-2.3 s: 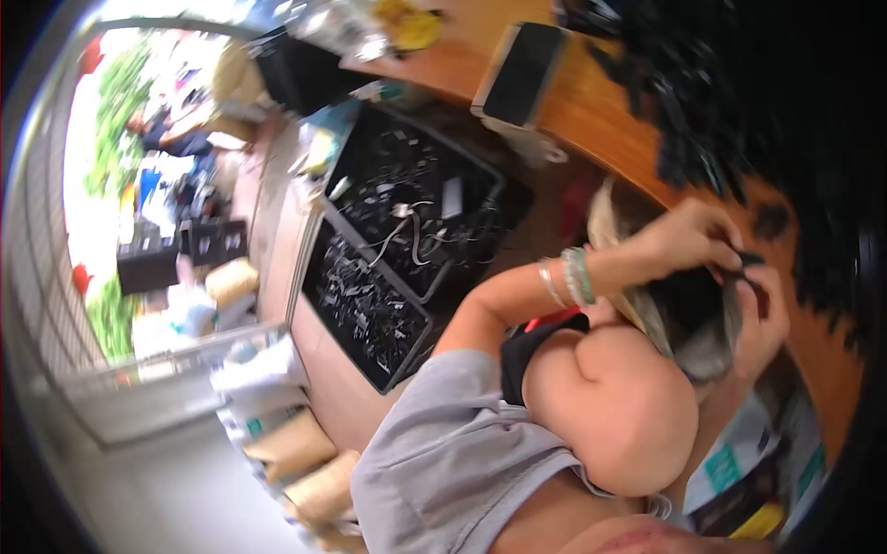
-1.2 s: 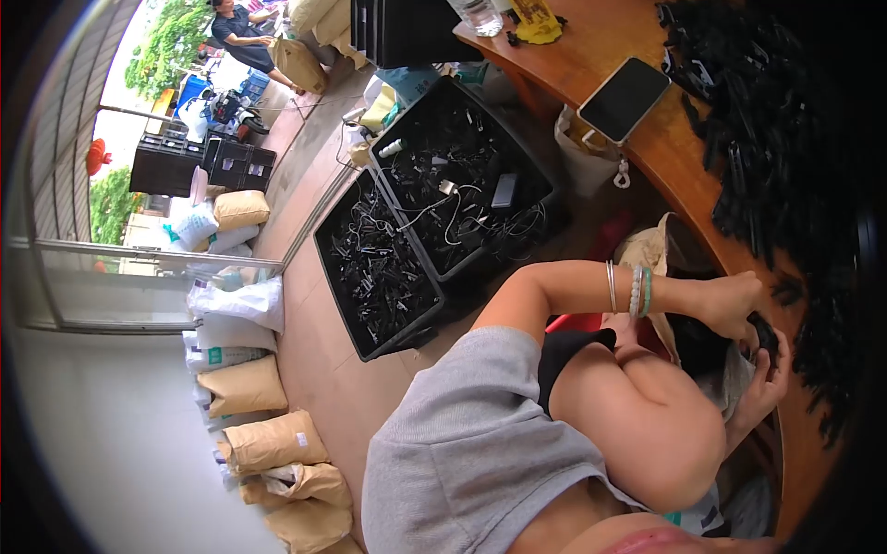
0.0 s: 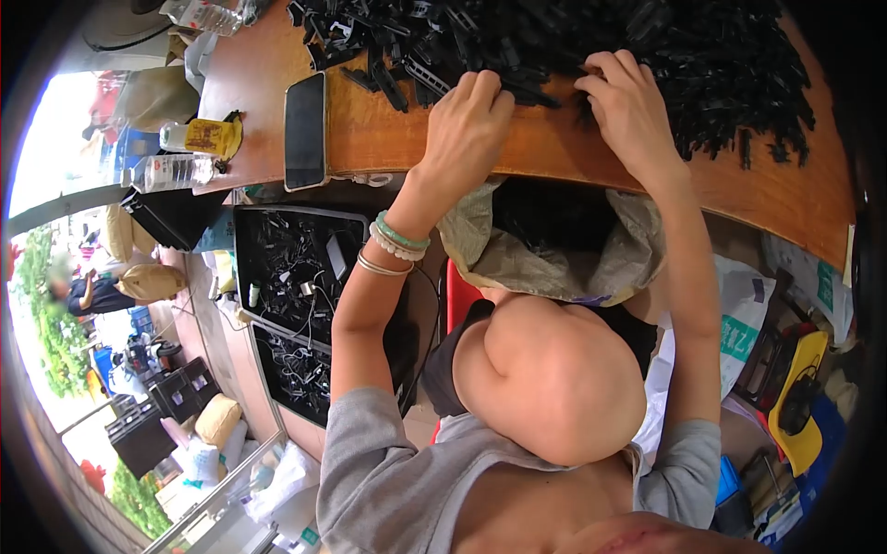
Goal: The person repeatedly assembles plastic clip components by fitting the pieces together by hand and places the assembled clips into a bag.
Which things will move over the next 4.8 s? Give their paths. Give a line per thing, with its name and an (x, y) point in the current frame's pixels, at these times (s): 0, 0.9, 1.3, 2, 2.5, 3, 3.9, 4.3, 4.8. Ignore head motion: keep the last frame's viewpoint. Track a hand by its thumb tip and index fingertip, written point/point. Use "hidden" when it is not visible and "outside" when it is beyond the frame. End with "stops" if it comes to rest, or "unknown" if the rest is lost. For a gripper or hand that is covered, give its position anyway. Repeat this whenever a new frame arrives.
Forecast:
long black plastic clip body: (518, 94) (565, 158) (564, 180) (567, 183) (563, 193) hidden hidden hidden hidden
small black plastic clip lever: (585, 105) (594, 169) (597, 186) (595, 184) (589, 194) hidden hidden hidden hidden
long black plastic clip body: hidden (534, 94) (534, 94) (534, 94) (534, 94) (548, 91) (572, 169) (577, 196) (555, 235)
small black plastic clip lever: hidden (584, 107) (584, 107) (584, 107) (584, 107) (584, 104) (597, 183) (607, 197) hidden
left hand: (499, 116)/(507, 96) (568, 185)/(569, 150) (561, 198)/(571, 166) (561, 195)/(568, 170) (557, 206)/(566, 178) (530, 94)/(530, 89) (572, 190)/(575, 151) (572, 205)/(583, 174) (494, 136)/(491, 135)
right hand: (597, 93)/(584, 77) (589, 168)/(597, 144) (580, 191)/(592, 154) (578, 192)/(588, 169) (580, 204)/(582, 182) (592, 107)/(575, 86) (592, 179)/(603, 145) (583, 202)/(594, 169) (597, 187)/(592, 165)

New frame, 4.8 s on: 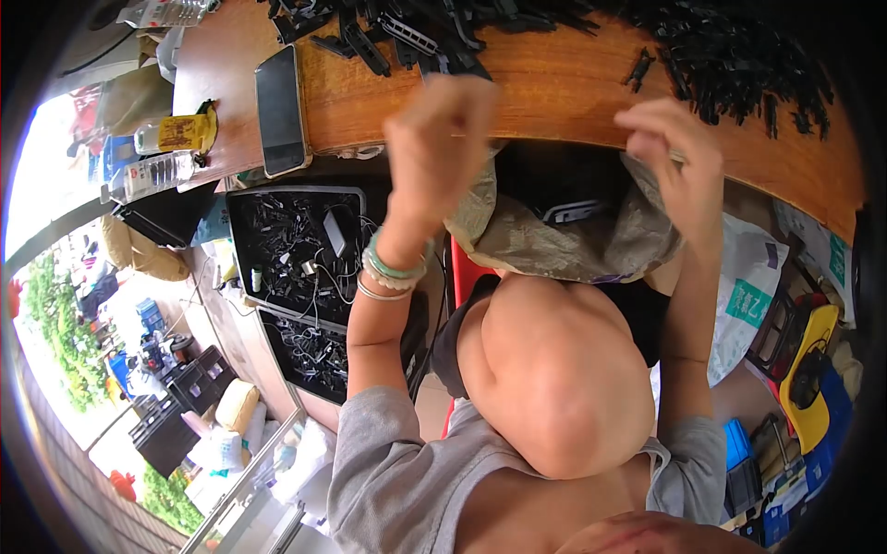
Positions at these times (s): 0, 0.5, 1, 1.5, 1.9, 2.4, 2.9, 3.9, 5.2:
long black plastic clip body: (421, 90) (407, 95) (567, 134) (578, 157) (580, 170) (576, 166) (593, 154) hidden (549, 127)
small black plastic clip lever: (639, 69) (628, 78) (589, 161) (602, 172) (623, 177) (631, 166) (722, 236) hidden hidden
left hand: (492, 96)/(489, 96) (394, 89)/(386, 94) (548, 115)/(557, 120) (565, 180)/(568, 139) (582, 197)/(582, 151) (583, 189)/(584, 145) (605, 163)/(602, 140) unknown
right hand: (620, 156)/(613, 129) (616, 82)/(608, 59) (593, 163)/(588, 146) (604, 184)/(611, 159) (600, 192)/(618, 135) (621, 178)/(616, 176) (730, 246)/(722, 243) (700, 291)/(694, 292) (612, 101)/(623, 91)

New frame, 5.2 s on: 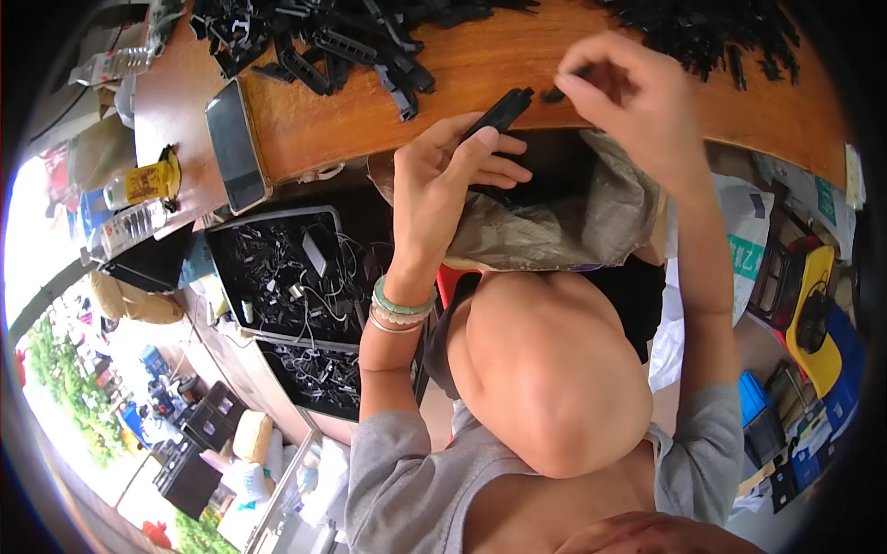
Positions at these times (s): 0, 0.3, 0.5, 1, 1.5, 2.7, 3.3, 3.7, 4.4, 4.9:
long black plastic clip body: (498, 118) (534, 133) (539, 139) (549, 168) (538, 181) hidden hidden hidden hidden hidden
small black plastic clip lever: (560, 91) (561, 148) (566, 150) (586, 162) (578, 172) hidden hidden hidden hidden hidden
long black plastic clip body: (398, 91) (398, 91) (398, 91) (398, 91) (398, 91) (524, 115) (541, 149) (523, 180) hidden hidden
small black plastic clip lever: hidden hidden hidden hidden hidden (566, 126) (579, 143) (555, 179) hidden hidden
long black plastic clip body: (414, 73) (414, 73) (414, 73) (414, 73) (414, 73) (414, 73) (414, 73) (414, 73) (405, 85) (461, 92)
left hand: (483, 125)/(499, 119) (510, 139)/(526, 128) (544, 172)/(534, 129) (548, 187)/(548, 146) (549, 190)/(545, 158) (540, 143)/(533, 115) (540, 168)/(544, 127) (529, 168)/(530, 137) (411, 87)/(389, 96) (467, 87)/(456, 80)
right hand: (559, 79)/(569, 66) (554, 137)/(548, 131) (562, 148)/(562, 130) (565, 177)/(574, 137) (567, 175)/(574, 140) (560, 138)/(555, 116) (567, 157)/(573, 121) (645, 96)/(652, 73) (641, 72)/(643, 55) (647, 82)/(637, 63)

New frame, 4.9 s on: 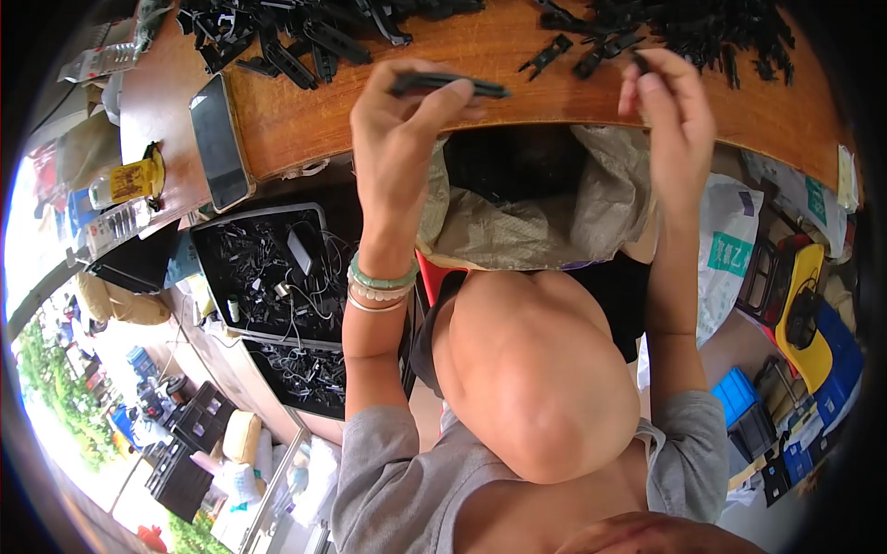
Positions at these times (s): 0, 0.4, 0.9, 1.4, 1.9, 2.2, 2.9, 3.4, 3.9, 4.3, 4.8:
long black plastic clip body: (449, 86) (535, 115) (538, 141) (533, 144) hidden hidden hidden hidden hidden hidden hidden
small black plastic clip lever: (642, 66) (564, 134) (574, 141) (572, 141) hidden hidden hidden hidden hidden hidden hidden
bunch of long black plastic clip bodies: hidden hidden (295, 47) (295, 47) (315, 3) (323, 3) (333, 4) (343, 47) stops
long black plastic clip body: hidden hidden hidden hidden hidden hidden hidden outside (494, 110) (510, 116) (547, 127)
small black plastic clip lever: hidden hidden hidden hidden hidden hidden hidden hidden (550, 76) (568, 133) (567, 147)
left hand: (455, 81)/(443, 73) (519, 105)/(526, 95) (534, 163)/(544, 114) (533, 160)/(533, 123) outside outside outside (302, 21)/(321, 2) (455, 136)/(454, 126) (477, 106)/(492, 96) (534, 137)/(534, 110)
right hand: (640, 79)/(631, 59) (557, 138)/(557, 119) (556, 151)/(560, 104) (556, 151)/(565, 116) (615, 53)/(612, 35) (494, 124)/(486, 88) (455, 118)/(452, 98) (497, 108)/(492, 97) (564, 96)/(541, 77) (564, 148)/(557, 98) (562, 152)/(565, 130)

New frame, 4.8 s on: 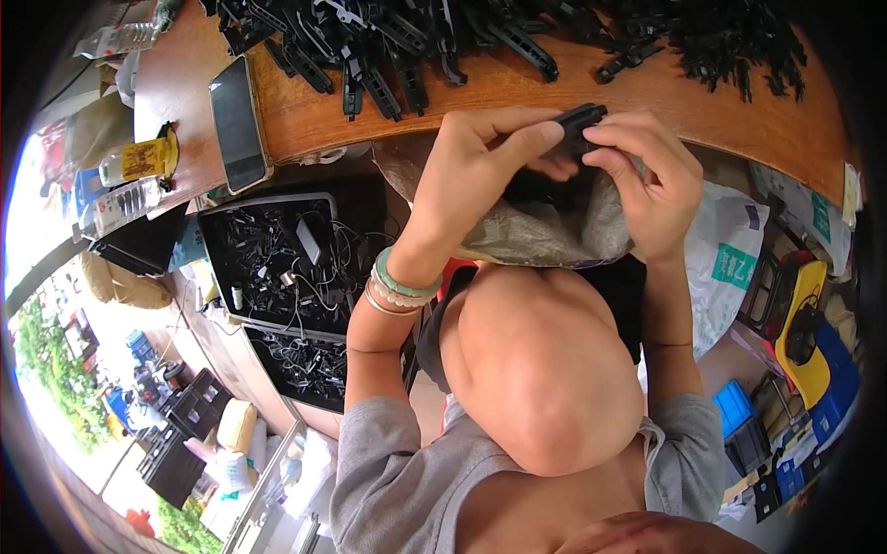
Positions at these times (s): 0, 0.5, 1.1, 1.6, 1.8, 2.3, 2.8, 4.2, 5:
long black plastic clip body: (571, 126) (589, 143) (595, 167) (582, 171) (575, 172) hidden hidden hidden hidden
small black plastic clip lever: (590, 145) (609, 158) (624, 167) (615, 168) (608, 171) hidden hidden hidden hidden
long black plastic clip body: (524, 50) (524, 50) (524, 50) (524, 50) (524, 50) (533, 76) (520, 68) (589, 146) hidden
small black plastic clip lever: (626, 60) (626, 60) (626, 60) (626, 60) (626, 60) (617, 77) (597, 48) (619, 154) hidden
left hand: (560, 134)/(559, 110) (577, 179)/(578, 127) (573, 191)/(587, 145) (576, 188)/(587, 151) (560, 185)/(569, 152) (529, 100)/(539, 71) (531, 103)/(522, 81) (573, 170)/(584, 125) (569, 25)/(562, 11)
right hand: (585, 150)/(589, 130) (600, 165)/(612, 150) (606, 177)/(612, 141) (599, 177)/(605, 146) (601, 167)/(601, 140) (620, 77)/(619, 69) (612, 50)/(604, 41) (594, 156)/(607, 117) (657, 87)/(661, 76)

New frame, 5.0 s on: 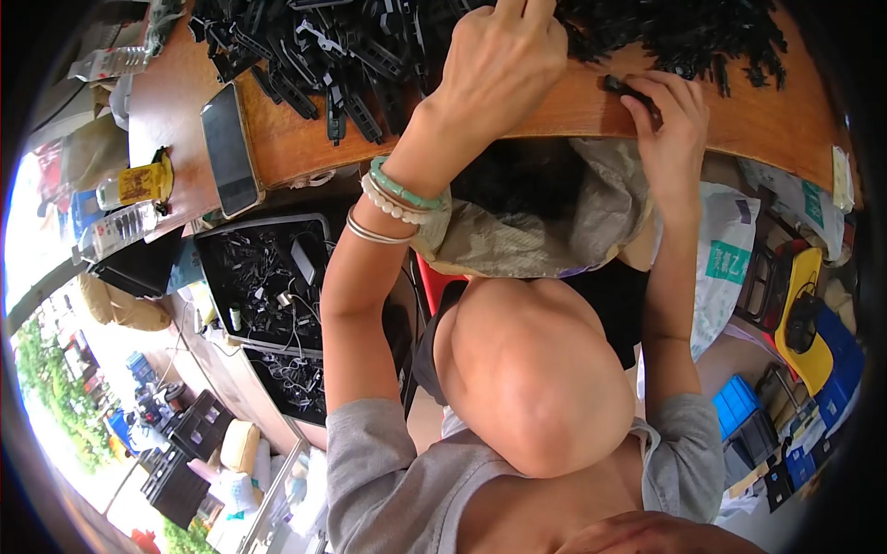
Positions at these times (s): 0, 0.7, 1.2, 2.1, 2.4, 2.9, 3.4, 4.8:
long black plastic clip body: hidden (550, 109) (550, 136) (572, 150) (562, 150) hidden hidden hidden
small black plastic clip lever: (626, 91) (578, 134) (579, 144) (602, 150) (597, 147) hidden hidden hidden
long black plastic clip body: hidden hidden hidden hidden hidden hidden (568, 113) (558, 146)
small black plastic clip lever: hidden (575, 64) (575, 64) (575, 64) (575, 64) (564, 61) (596, 134) (595, 144)
left hand: (540, 39)/(532, 26) (542, 105)/(550, 98) (555, 148)/(558, 113) (556, 172)/(577, 126) (559, 171)/(567, 133) (463, 1)/(445, 1) (556, 119)/(564, 108) (558, 164)/(561, 126)
right hand: (632, 92)/(636, 80) (597, 142)/(599, 127) (582, 149)/(586, 137) (586, 154)/(589, 121) (583, 153)/(587, 128) (575, 68)/(581, 64) (591, 143)/(584, 126) (584, 151)/(586, 121)

